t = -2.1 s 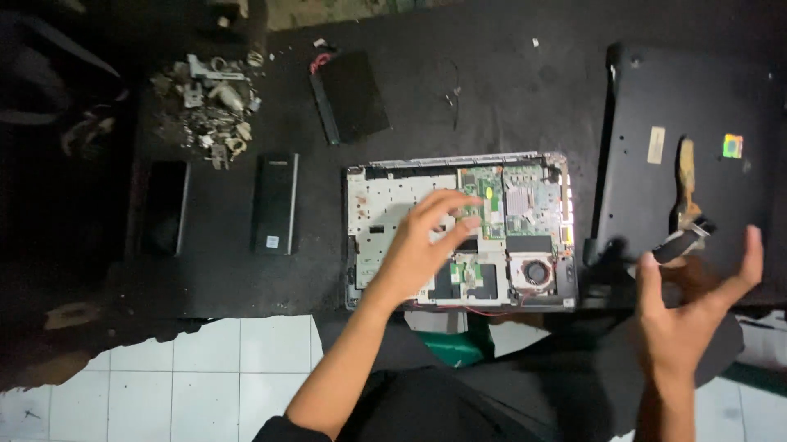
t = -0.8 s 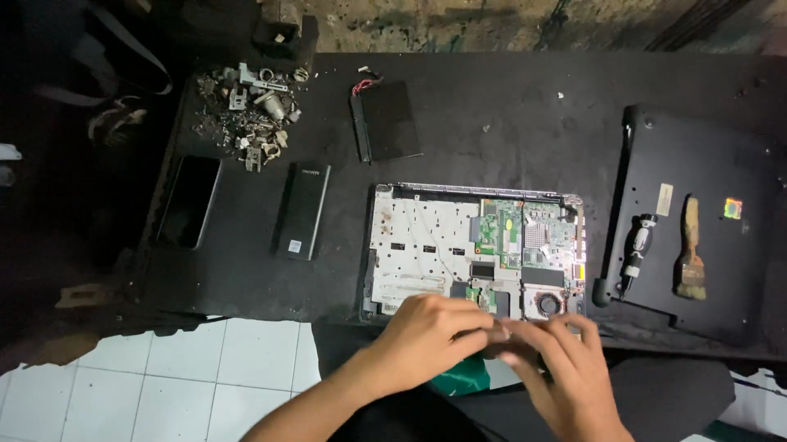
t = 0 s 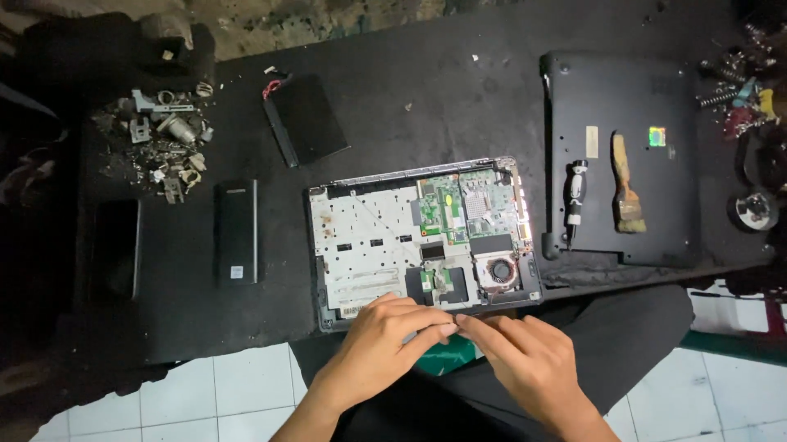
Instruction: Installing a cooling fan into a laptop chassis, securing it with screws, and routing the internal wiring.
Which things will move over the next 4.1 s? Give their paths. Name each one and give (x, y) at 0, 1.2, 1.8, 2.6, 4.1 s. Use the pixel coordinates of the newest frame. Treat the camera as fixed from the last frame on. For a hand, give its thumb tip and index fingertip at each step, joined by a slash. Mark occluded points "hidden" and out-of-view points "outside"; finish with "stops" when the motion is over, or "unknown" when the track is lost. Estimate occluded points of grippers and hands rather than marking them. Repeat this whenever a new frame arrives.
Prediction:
thin antenna wire: (450, 319) (422, 251) stops
left hand: (450, 330)/(457, 328) (372, 245)/(369, 245) stops
right hand: (469, 332)/(464, 321) (477, 245)/(473, 237) (475, 244)/(470, 236) stops

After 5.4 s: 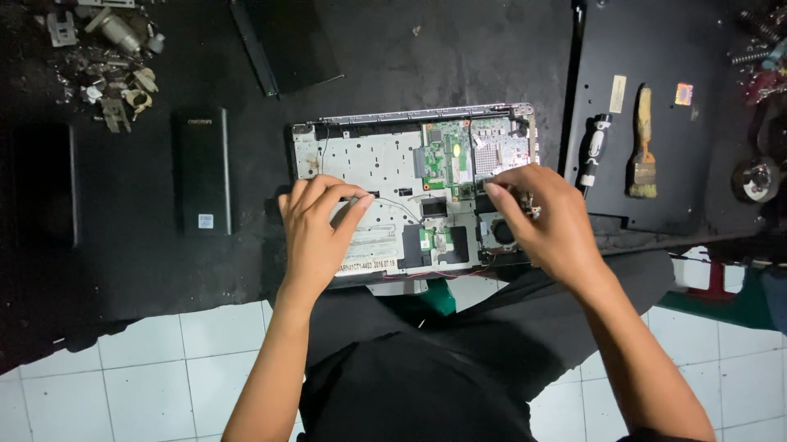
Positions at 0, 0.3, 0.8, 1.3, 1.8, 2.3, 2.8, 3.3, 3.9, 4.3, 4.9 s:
right hand: (490, 190)/(487, 182) (427, 201)/(424, 192) (489, 207)/(484, 198) (486, 203)/(480, 196) (486, 205)/(481, 197) (488, 202)/(482, 195) (488, 198)/(482, 192) (489, 199)/(481, 194) (491, 198)/(486, 196) (484, 194)/(476, 187) (483, 213)/(487, 218)

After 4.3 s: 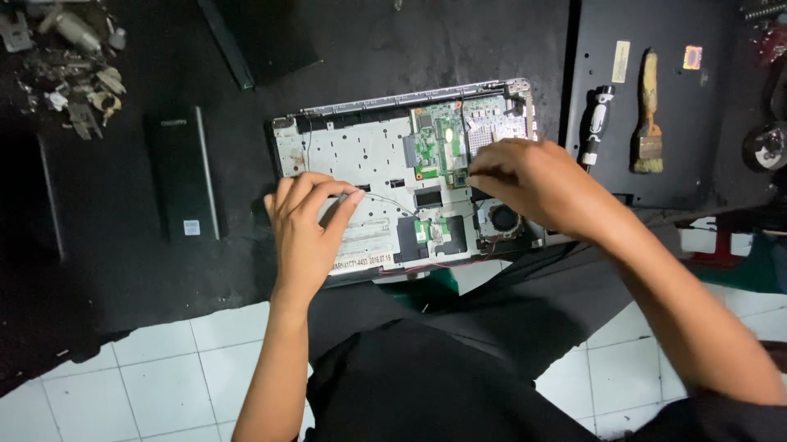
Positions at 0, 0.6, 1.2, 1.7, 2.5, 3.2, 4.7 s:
thin antenna wire: (408, 210) (411, 214) (415, 220) (450, 174) (463, 134) (467, 151) (487, 133)
left hand: (359, 193)/(354, 198) (365, 200)/(363, 204) (364, 217)/(363, 219) (415, 188)/(416, 185) (465, 144)/(457, 134) stops
right hand: (479, 184)/(470, 176) (479, 203)/(483, 208) (472, 215)/(477, 222) (486, 162)/(492, 151) (483, 130)/(489, 119) (470, 168)/(477, 168) (509, 141)/(508, 127)

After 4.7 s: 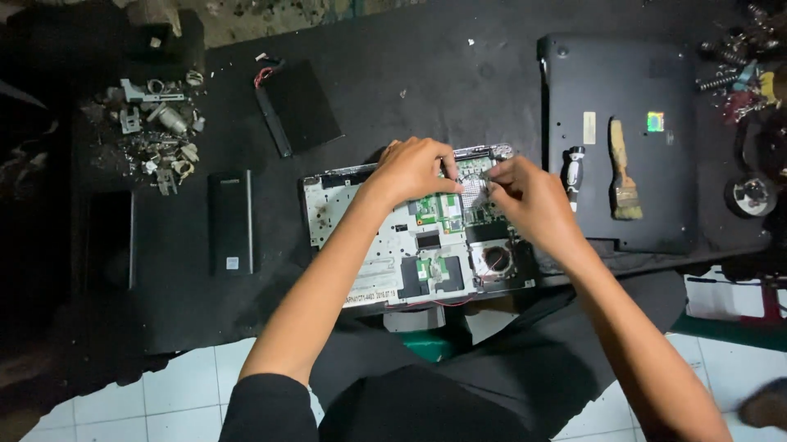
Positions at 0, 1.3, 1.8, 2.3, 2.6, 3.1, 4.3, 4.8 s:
thin antenna wire: (472, 180) (476, 203) (482, 201) (486, 200) (485, 201) (421, 199) stops
left hand: (457, 191)/(453, 181) (458, 217)/(461, 209) (472, 210)/(471, 204) (476, 208)/(472, 207) (477, 207)/(472, 206) (466, 223)/(470, 207) (392, 264)/(401, 248) (272, 110)/(247, 101)
right hand: (493, 187)/(492, 176) (505, 207)/(494, 200) (512, 208)/(492, 202) (516, 211)/(494, 204) (515, 215)/(497, 209) (519, 216)/(505, 205) (536, 144)/(540, 131) (599, 262)/(602, 253)

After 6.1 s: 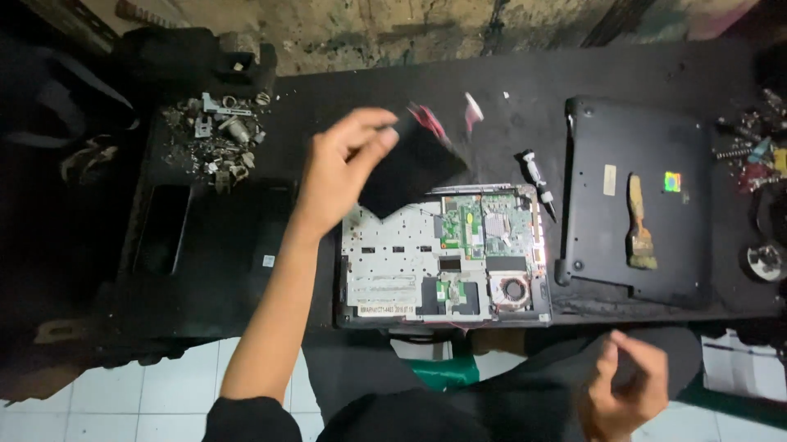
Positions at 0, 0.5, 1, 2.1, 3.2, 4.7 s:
black laptop battery with red wires: (409, 166) (467, 304) (475, 323) (463, 316) (399, 281) (399, 275)
left hand: (393, 137)/(397, 124) (452, 292)/(473, 279) (454, 300)/(476, 306) (436, 286)/(456, 290) (410, 254)/(420, 237) (412, 281)/(414, 239)
right hand: (610, 344)/(616, 336) (516, 297)/(526, 298) (526, 322)/(526, 291) (524, 345)/(503, 317) (466, 249)/(454, 241) (468, 267)/(466, 254)

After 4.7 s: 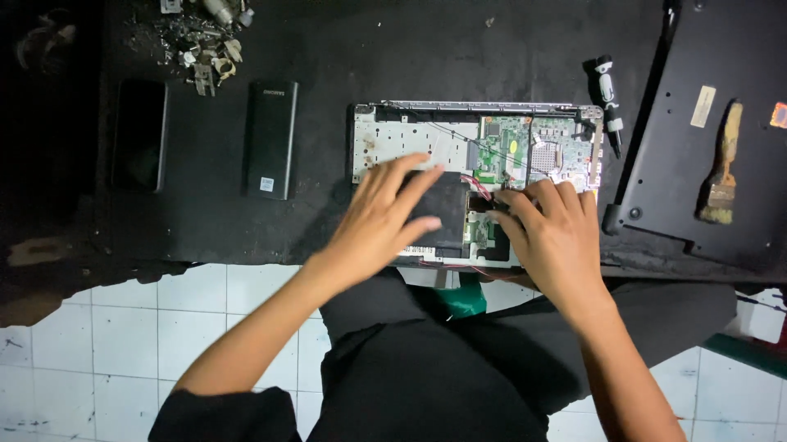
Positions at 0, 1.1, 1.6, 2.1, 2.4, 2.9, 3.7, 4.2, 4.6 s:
left hand: (436, 223)/(442, 172) (393, 244)/(392, 206) (392, 243)/(390, 205) (401, 246)/(391, 205) (408, 250)/(397, 207) (450, 275)/(457, 220) stops
right hand: (502, 210)/(503, 194) (458, 183)/(451, 170) (457, 182)/(451, 167) (459, 210)/(453, 171) (464, 202)/(463, 171) (498, 172)/(508, 152) (492, 190)/(494, 188) stops

